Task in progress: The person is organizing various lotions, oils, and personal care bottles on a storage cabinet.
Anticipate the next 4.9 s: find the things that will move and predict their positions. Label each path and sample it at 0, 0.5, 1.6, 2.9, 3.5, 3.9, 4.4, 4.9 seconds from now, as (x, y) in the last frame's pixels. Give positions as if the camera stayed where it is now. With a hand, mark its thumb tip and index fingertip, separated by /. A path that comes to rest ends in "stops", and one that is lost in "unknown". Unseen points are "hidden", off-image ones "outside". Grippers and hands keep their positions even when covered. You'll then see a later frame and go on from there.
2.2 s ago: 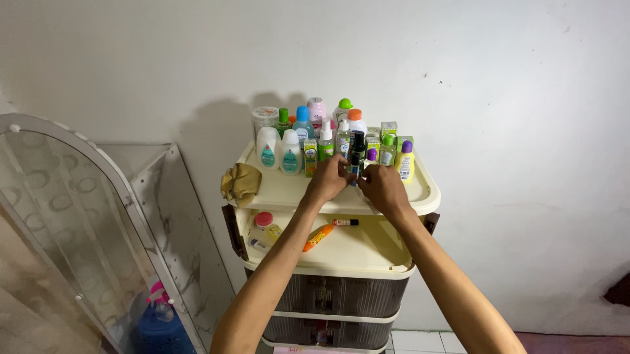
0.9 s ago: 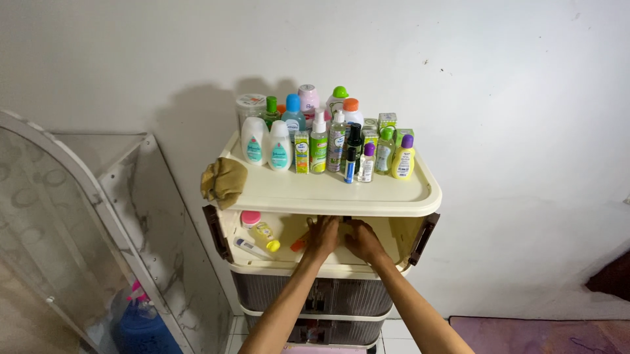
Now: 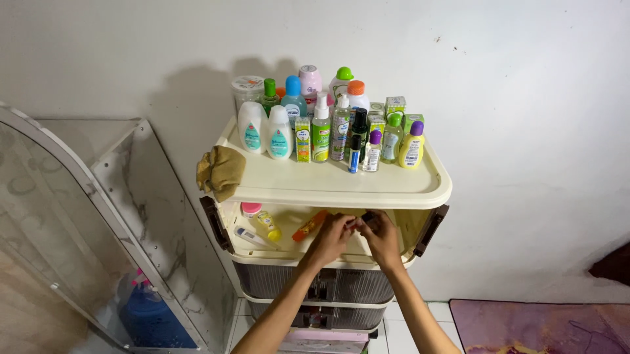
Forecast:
blue roll-on bottle with black cap: (354, 155) (354, 155) (362, 153) (383, 152) (383, 151) (386, 155) stops
red roll-on bottle with black cap: (364, 220) (384, 221) (397, 151) (393, 152) (393, 151) (397, 157) stops
left hand: (348, 231)/(352, 220) (373, 237)/(375, 220) (366, 160)/(356, 155) (385, 164)/(377, 158) (381, 165)/(374, 158) (331, 199)/(324, 197) (304, 237)/(301, 229) (304, 239)/(303, 234)
right hand: (360, 222)/(363, 216) (379, 231)/(382, 220) (393, 163)/(403, 154) (396, 168)/(402, 157) (397, 168)/(404, 156) (374, 198)/(383, 191) (315, 235)/(315, 225) (319, 240)/(319, 222)

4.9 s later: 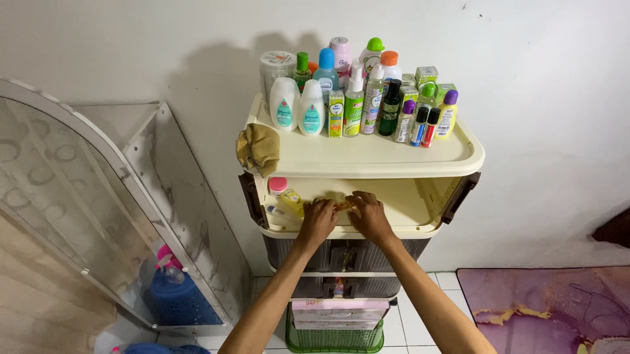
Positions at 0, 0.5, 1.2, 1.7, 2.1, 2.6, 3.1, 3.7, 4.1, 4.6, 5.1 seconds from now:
orange tube: (342, 206) (368, 204) (423, 150) (426, 154) (430, 154) stops
white thermometer in clear case: (285, 215) (285, 215) (285, 215) (285, 215) (285, 215) hidden hidden hidden (308, 219) (368, 212) (434, 171)
left hand: (334, 214)/(332, 209) (361, 212)/(362, 197) (409, 154)/(411, 142) (414, 154)/(416, 149) (419, 155)/(419, 149) (316, 204)/(311, 210) (284, 222)/(288, 217) (292, 223)/(291, 218) (304, 227)/(299, 220) (350, 229)/(343, 216) (405, 182)/(405, 162)
right hand: (350, 214)/(349, 197) (379, 212)/(377, 197) (438, 157)/(436, 143) (444, 160)/(442, 147) (443, 165)/(443, 150) (348, 229)/(346, 219) (304, 227)/(311, 227) (313, 225)/(319, 215) (321, 224)/(324, 215) (394, 214)/(390, 211) (471, 178)/(468, 170)

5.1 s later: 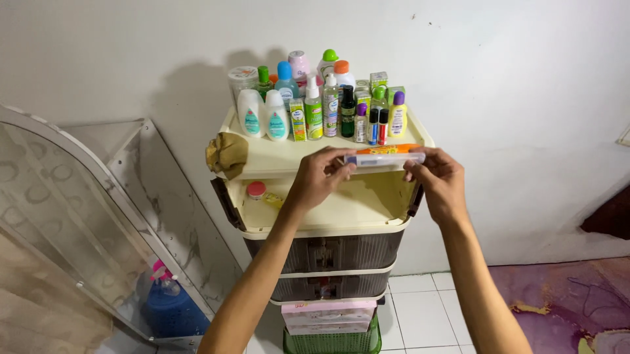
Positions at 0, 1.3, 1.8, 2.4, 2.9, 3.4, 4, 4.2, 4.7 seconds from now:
white thermometer in clear case: (385, 159) (374, 137) (375, 139) (380, 141) stops
yellow bottle with yellow cap: (274, 201) (274, 201) (274, 201) (274, 201) (273, 199) (278, 200) (290, 204) (297, 199) (325, 120)
left hand: (354, 168)/(354, 151) (354, 140)/(352, 138) (360, 143)/(352, 139) (297, 194)/(292, 192) (266, 203)/(266, 191) (265, 208)/(271, 190) (284, 212)/(283, 203) (295, 210)/(291, 194) (331, 135)/(320, 124)
right hand: (412, 162)/(410, 155) (397, 140)/(393, 133) (398, 139)/(395, 134) (313, 204)/(310, 194) (279, 207)/(280, 196) (273, 208)/(275, 189) (279, 207)/(285, 194) (291, 207)/(297, 190) (328, 137)/(331, 117)

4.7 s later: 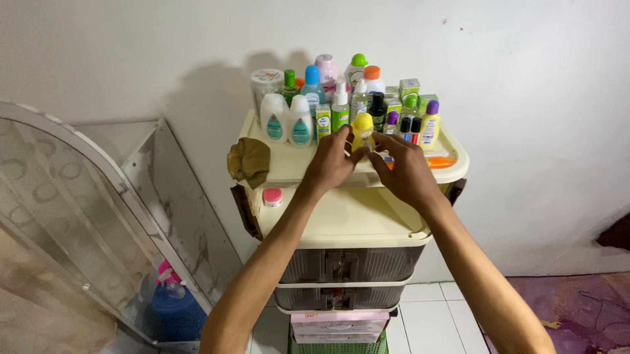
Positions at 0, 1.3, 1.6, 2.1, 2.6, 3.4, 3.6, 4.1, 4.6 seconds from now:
small jar with pink lid: (272, 198) (272, 198) (272, 198) (282, 198) (292, 199) (337, 208) (352, 197) (361, 163) (359, 150)
left hand: (369, 151)/(357, 139) (316, 197)/(313, 195) (297, 208)/(288, 201) (285, 207)/(271, 190) (289, 207)/(283, 193) (332, 222)/(327, 192) (348, 216)/(343, 181) (357, 181)/(351, 142) (357, 161)/(354, 139)
right hand: (370, 154)/(374, 134) (337, 204)/(335, 194) (303, 210)/(302, 201) (288, 206)/(291, 193) (288, 205)/(291, 189) (336, 225)/(341, 200) (351, 217)/(363, 192) (362, 182)/(375, 157) (361, 162)/(368, 148)

